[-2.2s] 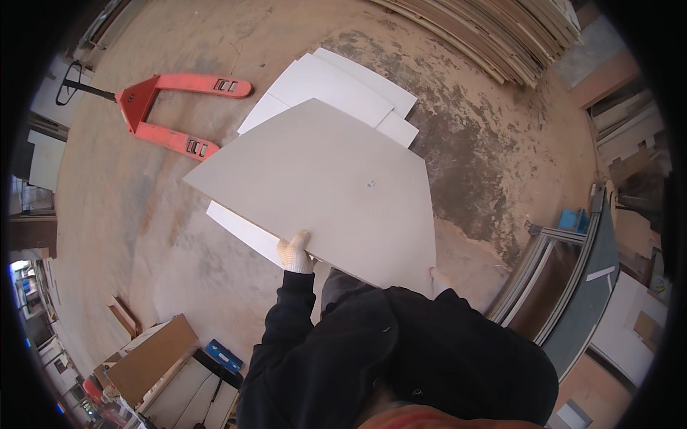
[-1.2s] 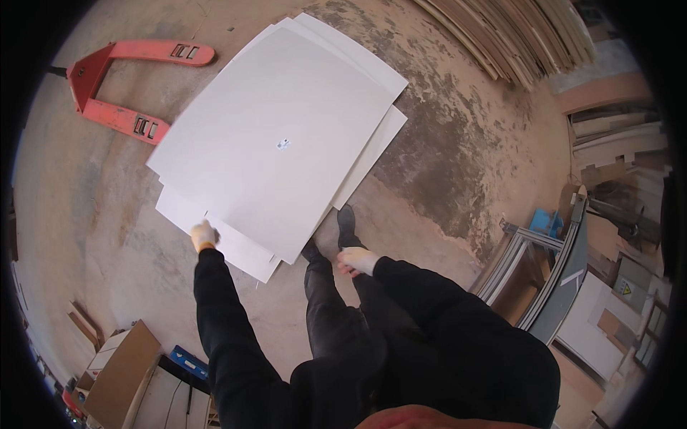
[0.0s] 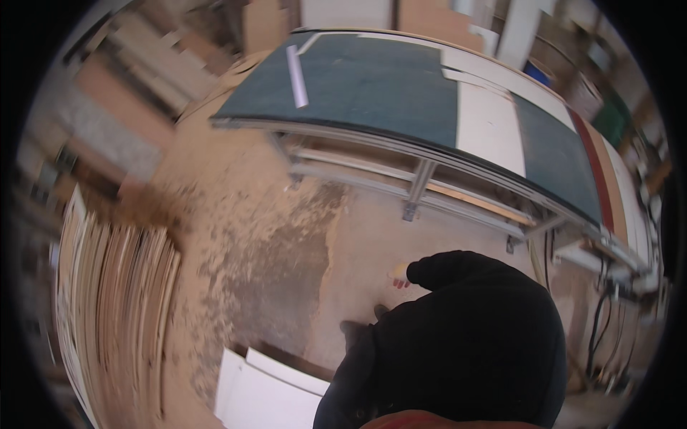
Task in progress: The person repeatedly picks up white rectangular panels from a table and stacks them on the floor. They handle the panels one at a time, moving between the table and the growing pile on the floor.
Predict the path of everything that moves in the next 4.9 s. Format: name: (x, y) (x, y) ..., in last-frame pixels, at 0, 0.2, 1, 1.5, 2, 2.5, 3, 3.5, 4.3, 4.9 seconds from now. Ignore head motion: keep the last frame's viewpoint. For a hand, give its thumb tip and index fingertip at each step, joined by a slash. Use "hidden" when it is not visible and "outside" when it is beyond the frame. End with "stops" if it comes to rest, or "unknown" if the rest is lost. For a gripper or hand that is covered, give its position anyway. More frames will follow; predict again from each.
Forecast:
medium white panel: (488, 127) (488, 127) (495, 119) (503, 113) (452, 123) (327, 340) outside outside outside (392, 409)
left hand: (337, 364)/(332, 363) (310, 308)/(310, 306) (457, 160)/(451, 147) (469, 132)/(466, 135) (446, 160)/(432, 165) (388, 366)/(381, 359) outside/(358, 426) outside (387, 414)/(392, 411) (390, 364)/(384, 366)
right hand: (386, 278)/(389, 283) (402, 247)/(401, 254) (512, 183)/(517, 180) (520, 167)/(521, 175) (463, 198)/(450, 205) (364, 242)/(368, 242) (319, 364)/(324, 352) (354, 408)/(359, 400) (394, 359)/(396, 356) (460, 283)/(457, 286)

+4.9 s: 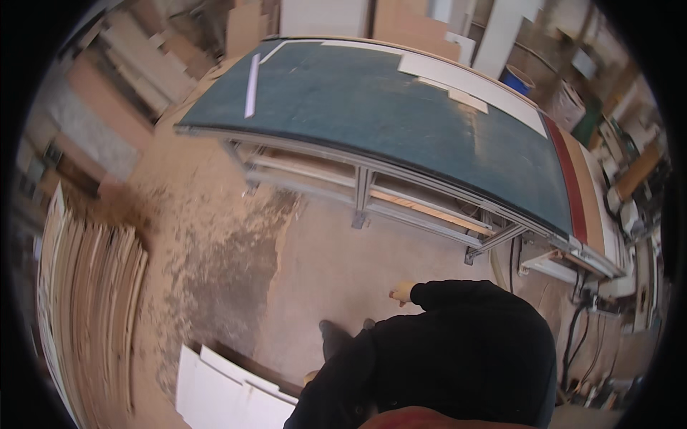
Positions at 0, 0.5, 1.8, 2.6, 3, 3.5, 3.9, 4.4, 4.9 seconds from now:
small white panel: (433, 84) (433, 84) (433, 84) (445, 77) (458, 86) (492, 116) (503, 153) (383, 326) (265, 365)
long white panel: (478, 88) (478, 88) (461, 77) (460, 75) (463, 75) (461, 83) (444, 97) (398, 145) (377, 154)
left hand: (323, 370)/(319, 372) (288, 229)/(288, 227) (399, 71)/(396, 76) (410, 74)/(412, 77) (413, 77)/(416, 80) (414, 86)/(420, 92) (404, 102)/(412, 108) (341, 162)/(350, 170) (340, 203)/(344, 203)
right hand: (391, 294)/(391, 297) (397, 202)/(394, 204) (458, 108)/(465, 106) (457, 108)/(461, 109) (466, 122)/(460, 126) (481, 159)/(481, 166) (480, 204)/(480, 215) (364, 336)/(363, 337) (232, 355)/(236, 357)

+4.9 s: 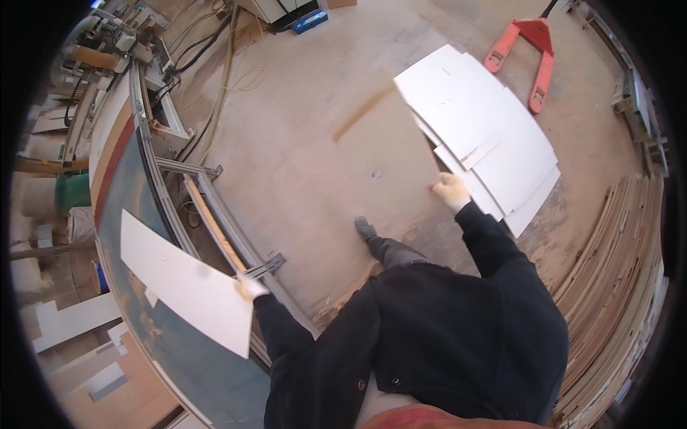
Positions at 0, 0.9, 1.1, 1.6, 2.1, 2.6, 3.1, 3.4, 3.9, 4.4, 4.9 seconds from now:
small white panel: (386, 156) (453, 186) (484, 180) (531, 164) (549, 179) (554, 209) (510, 184) (501, 172) stops
long white panel: (188, 284) (197, 276) (197, 276) (197, 276) (197, 276) (197, 276) (197, 276) (197, 276) (197, 276) (190, 302) (216, 278)
left hand: (243, 272)/(244, 271) (449, 202)/(432, 187) (470, 228)/(456, 218) (481, 109)/(473, 125) (571, 163)/(564, 139) (484, 246)/(475, 242) (448, 285)/(440, 288) (460, 281)/(456, 284) (466, 243)/(467, 244) (250, 337)/(253, 321) (306, 289)/(305, 285)
right hand: (429, 185)/(428, 183) (497, 220)/(492, 221) (529, 214)/(521, 214) (576, 213)/(569, 203) (575, 193)/(572, 188) (562, 216)/(560, 219) (524, 192)/(522, 197) (523, 193)/(522, 193) (471, 253)/(462, 255) (401, 290)/(396, 290) (304, 256)/(304, 257)

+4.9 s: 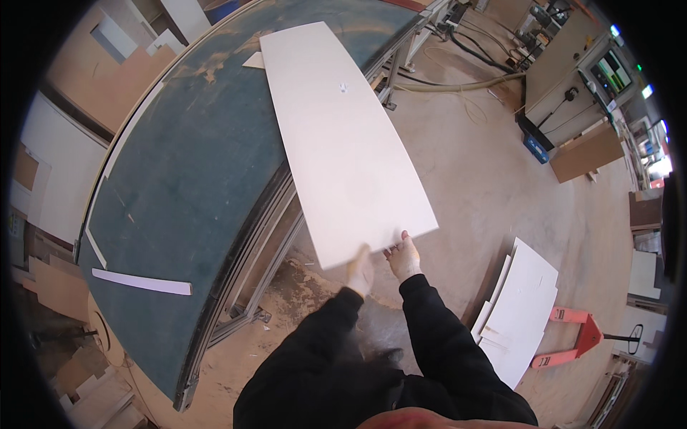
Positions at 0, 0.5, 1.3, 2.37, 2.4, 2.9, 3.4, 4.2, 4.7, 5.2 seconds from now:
long white panel: (338, 139) (430, 266) (511, 403) (521, 385) (520, 383) (511, 368) (548, 300) stops
left hand: (365, 249)/(365, 245) (323, 268)/(349, 263) (480, 382)/(478, 382) (463, 415)/(459, 417) (459, 417)/(455, 418) outside (456, 412)/(452, 411) (417, 339)/(413, 340) (354, 285)/(353, 285) (217, 280)/(211, 284)
right hand: (403, 235)/(396, 233) (469, 338)/(466, 334) outside outside (485, 428)/(480, 428) (480, 399)/(477, 399) (468, 424)/(467, 425) (475, 343)/(472, 346) (453, 216)/(454, 210) (345, 138)/(342, 130)

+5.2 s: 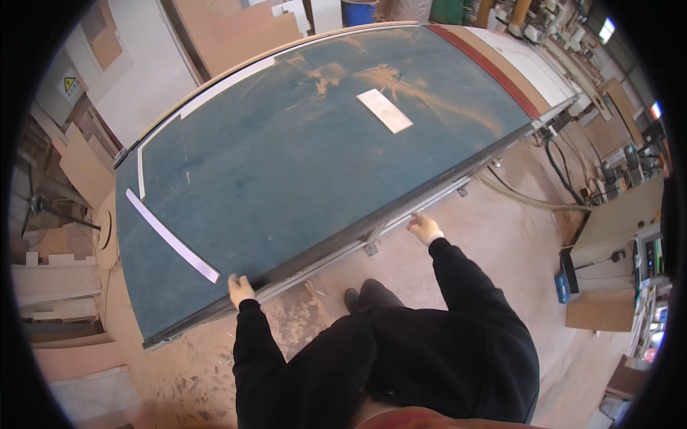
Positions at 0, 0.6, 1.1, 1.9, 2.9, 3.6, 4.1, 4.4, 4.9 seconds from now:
small rectangular offcut: (384, 110) (377, 111) (364, 123) (182, 400) hidden hidden hidden hidden hidden
narrow straight white strip: (170, 238) (160, 230) (199, 269) stops
long L-shaped white offcut: (225, 88) (225, 88) (225, 88) (225, 88) (225, 88) (225, 88) (152, 131) (148, 143) (106, 194)
left hand: (243, 278)/(235, 277) (218, 284)/(208, 295) (297, 229)/(298, 240) (207, 398)/(210, 390) (138, 386)/(142, 388) (111, 281)/(113, 283) (122, 209)/(127, 211) (125, 242)/(128, 247) (107, 270)/(109, 269)
right hand: (411, 225)/(412, 215) (393, 132)/(398, 133) (376, 133)/(380, 131) (190, 379)/(190, 377) (145, 347)/(145, 348) (159, 289)/(171, 281) (150, 283)/(156, 284) (113, 267)/(119, 265) (110, 299)/(112, 291)

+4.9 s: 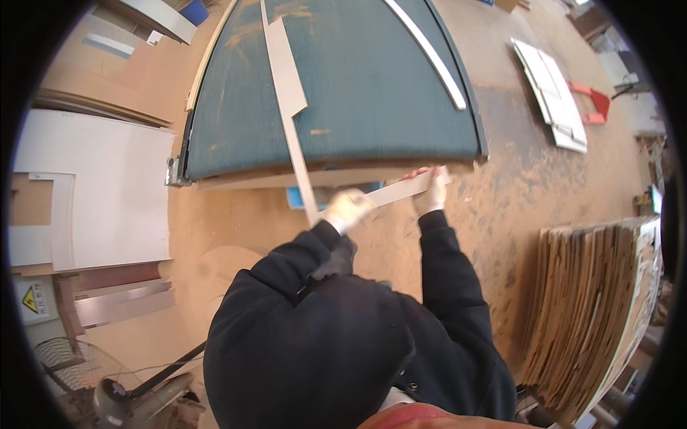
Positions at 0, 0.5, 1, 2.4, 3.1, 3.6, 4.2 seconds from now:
long L-shaped white offcut: (286, 70) (353, 115) (380, 131) (522, 208) (571, 287) (583, 325) (592, 330)
left hand: (372, 204)/(368, 208) (395, 215)/(389, 209) (381, 169)/(380, 179) (503, 199)/(515, 206) (583, 155)/(589, 159) (639, 225)/(638, 231) (658, 247)/(655, 248)
right hand: (441, 168)/(423, 173) (471, 274)/(460, 262) (472, 276)/(465, 279) (540, 251)/(535, 248) (546, 353)/(543, 341) (525, 385)/(523, 375) (559, 400)/(559, 394)

